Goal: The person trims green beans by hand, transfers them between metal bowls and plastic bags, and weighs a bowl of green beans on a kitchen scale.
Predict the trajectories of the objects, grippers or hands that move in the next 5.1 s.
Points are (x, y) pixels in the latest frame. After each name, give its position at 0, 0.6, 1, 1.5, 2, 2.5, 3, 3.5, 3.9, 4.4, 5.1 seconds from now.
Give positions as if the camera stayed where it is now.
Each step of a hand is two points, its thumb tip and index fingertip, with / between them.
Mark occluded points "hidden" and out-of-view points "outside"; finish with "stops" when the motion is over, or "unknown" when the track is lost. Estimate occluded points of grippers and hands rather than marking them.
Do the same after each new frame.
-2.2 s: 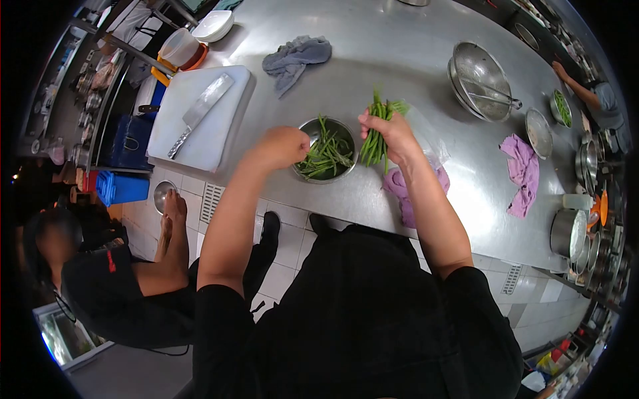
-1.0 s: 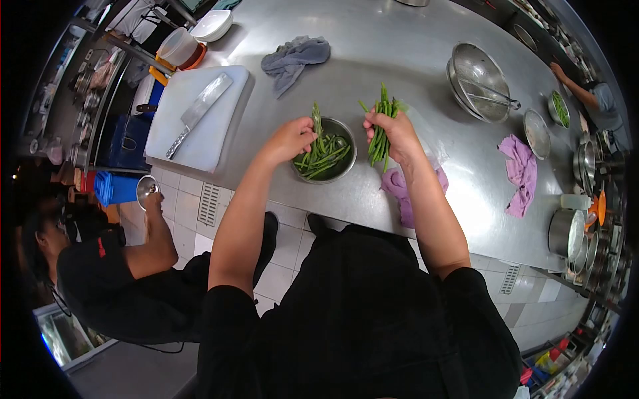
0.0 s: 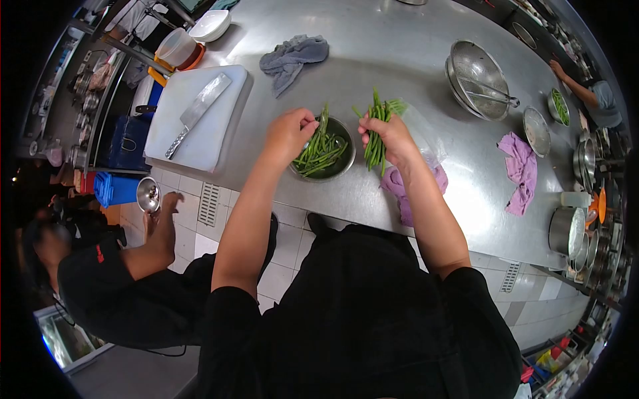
bunch of green beans: (376, 135) (377, 138) (351, 137) (365, 139) (368, 136) (369, 136) (368, 137) (364, 137) (415, 142) (462, 191) (433, 173)
clear plastic bag with green beans: (402, 112) (402, 112) (402, 112) (402, 112) (402, 112) (402, 112) (402, 112) (402, 112) (402, 112) (421, 118) (432, 134)
small steel bowl of green beans: (323, 149) (323, 149) (323, 149) (323, 149) (323, 149) (315, 153) (310, 151) stops
left hand: (316, 123)/(312, 117) (317, 143)/(315, 142) (322, 142)/(321, 143) (294, 155)/(292, 153) (303, 150)/(297, 148) (285, 143)/(276, 142) (291, 147)/(289, 144) (289, 145)/(289, 142) (303, 129)/(302, 125) (422, 152)/(419, 146) (413, 168)/(412, 164)
right hand: (362, 118)/(366, 116) (362, 122)/(365, 118) (334, 122)/(337, 122) (351, 120)/(349, 123) (354, 117)/(354, 121) (356, 116)/(355, 120) (353, 119)/(354, 121) (349, 119)/(349, 121) (399, 123)/(398, 122) (458, 172)/(454, 163) (430, 150)/(425, 154)

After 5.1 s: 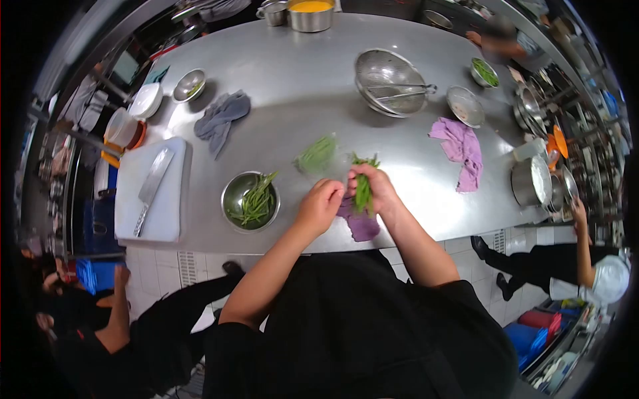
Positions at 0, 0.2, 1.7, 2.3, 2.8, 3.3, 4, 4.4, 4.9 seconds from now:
bunch of green beans: (362, 187) (352, 210) (502, 304) (533, 277) (525, 258) (528, 250) (509, 255) (507, 255) hidden
clear plastic bag with green beans: (321, 160) (326, 157) (524, 312) (545, 271) (551, 251) (553, 259) (533, 262) (526, 260) (526, 264)
left hand: (340, 189)/(340, 185) (339, 177)/(341, 175) (521, 299)/(520, 297) (540, 263)/(537, 264) (550, 236)/(547, 236) (546, 247)/(542, 247) (524, 248)/(522, 249) stops
right hand: (353, 167)/(350, 172) (338, 197)/(336, 196) (516, 287)/(512, 291) (538, 266)/(537, 268) (524, 246)/(523, 245) (528, 237)/(527, 238) (510, 242)/(508, 242) (508, 243)/(507, 243) (507, 252)/(505, 251)

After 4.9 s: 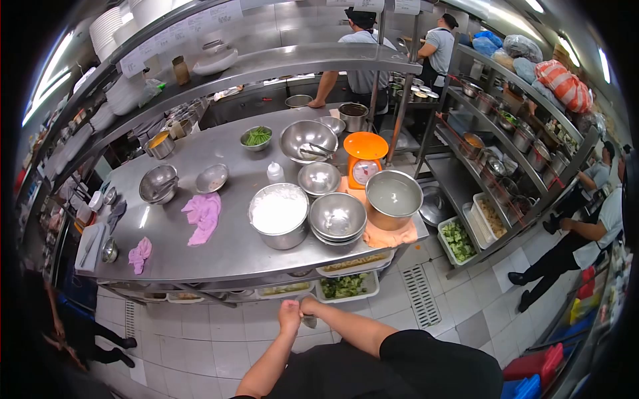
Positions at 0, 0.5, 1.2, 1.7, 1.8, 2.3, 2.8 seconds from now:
clear plastic bag with green beans: (309, 320) (291, 316) (218, 325) (148, 307) (148, 304) (123, 280) (119, 282)
shallow steel bowl with pinkish scraps: (212, 178) (212, 178) (212, 178) (212, 178) (212, 178) (210, 179) (189, 178)
left hand: (297, 299)/(297, 301) (285, 304)/(286, 307) (218, 326)/(207, 310) (138, 298)/(140, 290) (128, 293)/(130, 288) (104, 259)/(109, 265) (103, 267)/(105, 269)
right hand: (298, 309)/(301, 308) (295, 314)/(300, 313) (217, 318)/(222, 313) (170, 232)/(171, 228) (197, 208)/(200, 208) (217, 179)/(220, 180) (196, 178)/(197, 178)

